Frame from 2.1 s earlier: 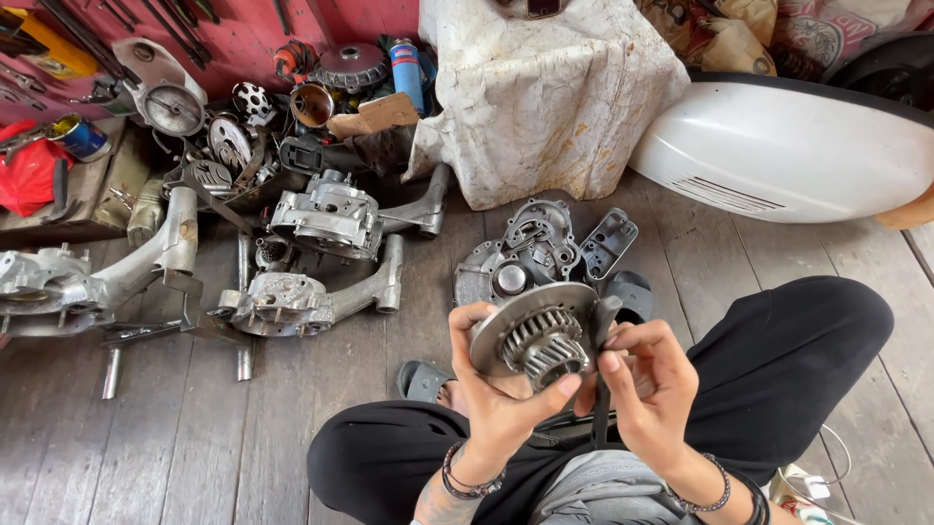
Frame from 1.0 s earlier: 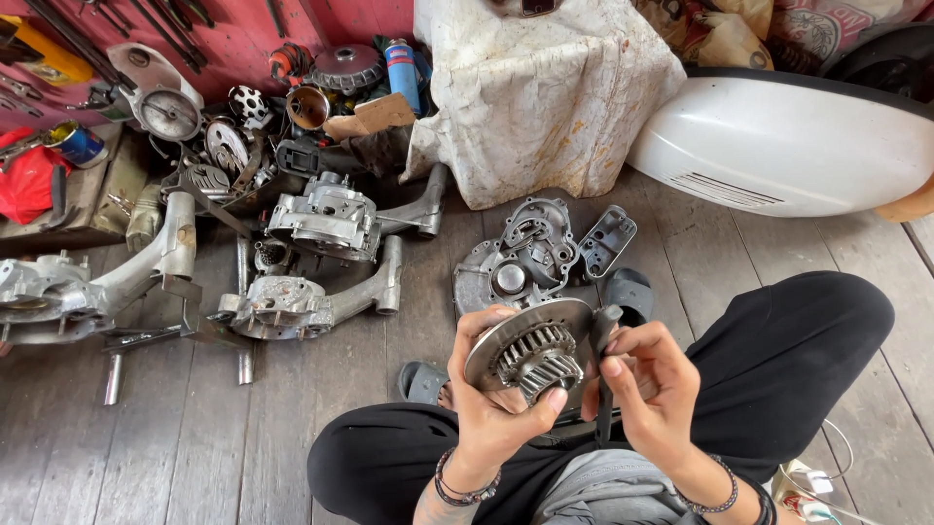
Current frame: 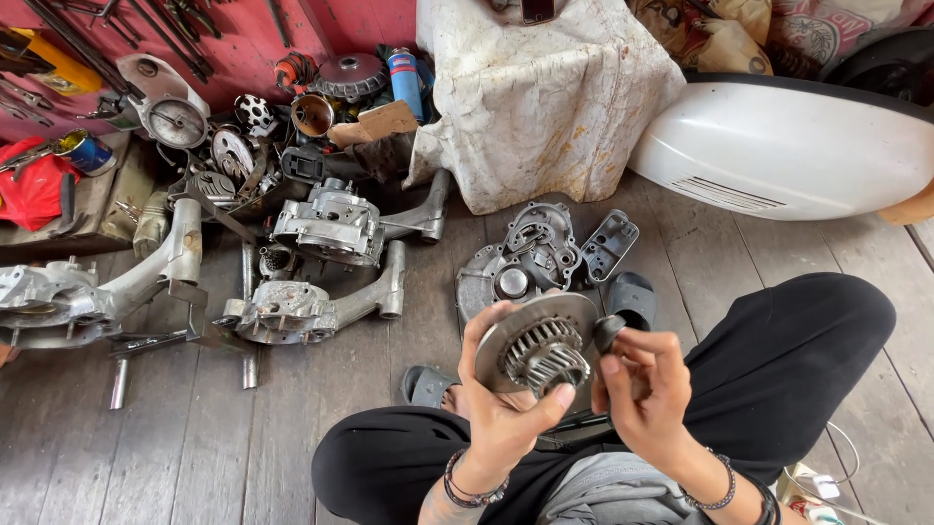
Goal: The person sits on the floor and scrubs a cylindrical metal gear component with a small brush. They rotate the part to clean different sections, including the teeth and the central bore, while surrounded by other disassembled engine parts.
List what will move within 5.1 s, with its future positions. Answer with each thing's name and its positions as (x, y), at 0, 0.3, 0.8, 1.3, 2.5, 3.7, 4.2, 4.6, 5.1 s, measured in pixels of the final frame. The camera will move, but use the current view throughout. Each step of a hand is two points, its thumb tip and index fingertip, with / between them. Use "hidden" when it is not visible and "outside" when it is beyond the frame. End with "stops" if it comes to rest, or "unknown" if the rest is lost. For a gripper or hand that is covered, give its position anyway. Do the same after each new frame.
metal gear with round plate: (539, 349) (519, 320) (523, 318) (526, 326) (509, 332) (501, 344) (516, 334) (512, 340) (518, 350)
small dark brush: (613, 365) (613, 381) (628, 375) (605, 384) (579, 391) (570, 401) (658, 331) (642, 333) (628, 336)
left hand: (566, 388)/(506, 309) (541, 352)/(479, 276) (488, 337)/(488, 284) (472, 320)/(498, 281) (461, 345)/(480, 308) (444, 353)/(470, 310) (452, 332)/(507, 258) (443, 350)/(506, 266) (455, 370)/(515, 276)
right hand: (612, 361)/(619, 348) (589, 374)/(592, 375) (599, 363)/(589, 350) (572, 384)/(562, 377) (549, 387)/(543, 379) (550, 390)/(534, 386) (611, 330)/(610, 343) (604, 321)/(591, 314) (597, 323)/(583, 313)

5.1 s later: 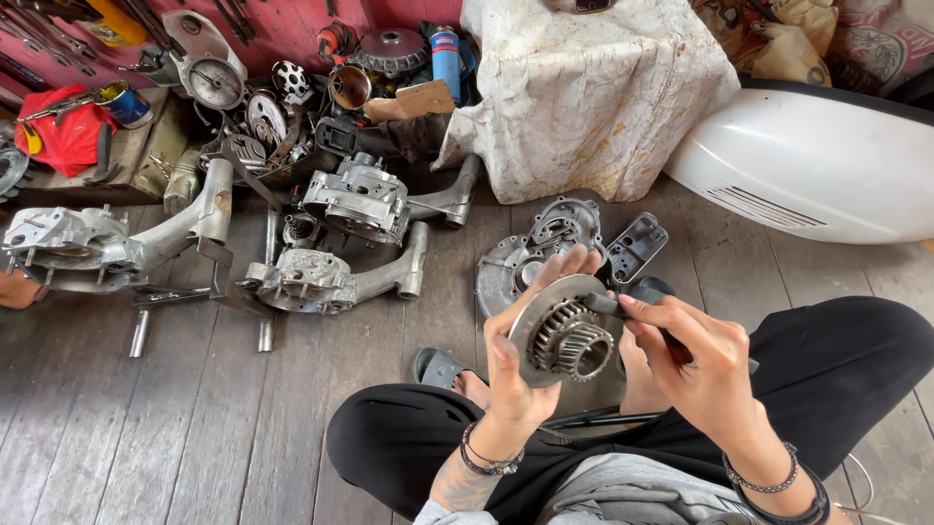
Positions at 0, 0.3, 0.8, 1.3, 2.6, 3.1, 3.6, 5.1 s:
metal gear with round plate: (563, 334) (581, 339) (592, 348) (597, 342) (577, 336) (533, 315) (546, 318) (570, 332)
small dark brush: (668, 334) (670, 314) (689, 271) (708, 262) (685, 325) (649, 385) (660, 348) (637, 366)
left hand: (500, 346)/(564, 260) (499, 336)/(593, 264) (521, 335)/(621, 271) (522, 345)/(619, 272) (527, 318)/(550, 323) (467, 294)/(506, 284) (483, 295)/(518, 266) (515, 332)/(551, 298)
right hand: (636, 318)/(624, 306) (635, 305)/(614, 313) (634, 300)/(594, 322) (630, 303)/(606, 316) (649, 310)/(641, 297) (611, 386)/(604, 374) (624, 338)/(624, 338) (626, 336)/(641, 355)

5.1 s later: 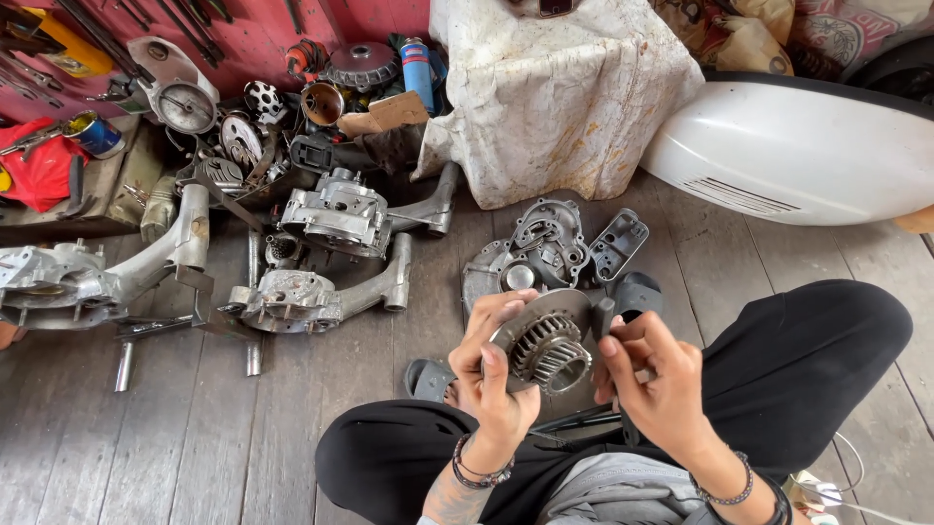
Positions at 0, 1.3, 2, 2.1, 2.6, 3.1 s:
metal gear with round plate: (543, 344) (512, 322) (530, 323) (545, 323) (528, 323) (525, 332)
small dark brush: (616, 370) (600, 402) (606, 367) (600, 379) (589, 375) (622, 361)
left hand: (488, 348)/(523, 310) (445, 319)/(473, 294) (443, 314)/(512, 280) (451, 316)/(527, 285) (446, 358)/(507, 296) (488, 329)/(503, 302)
right hand: (604, 340)/(619, 359) (567, 391)/(579, 394) (565, 378)/(579, 377) (556, 385)/(569, 380) (554, 370)/(583, 375) (579, 368)/(604, 364)

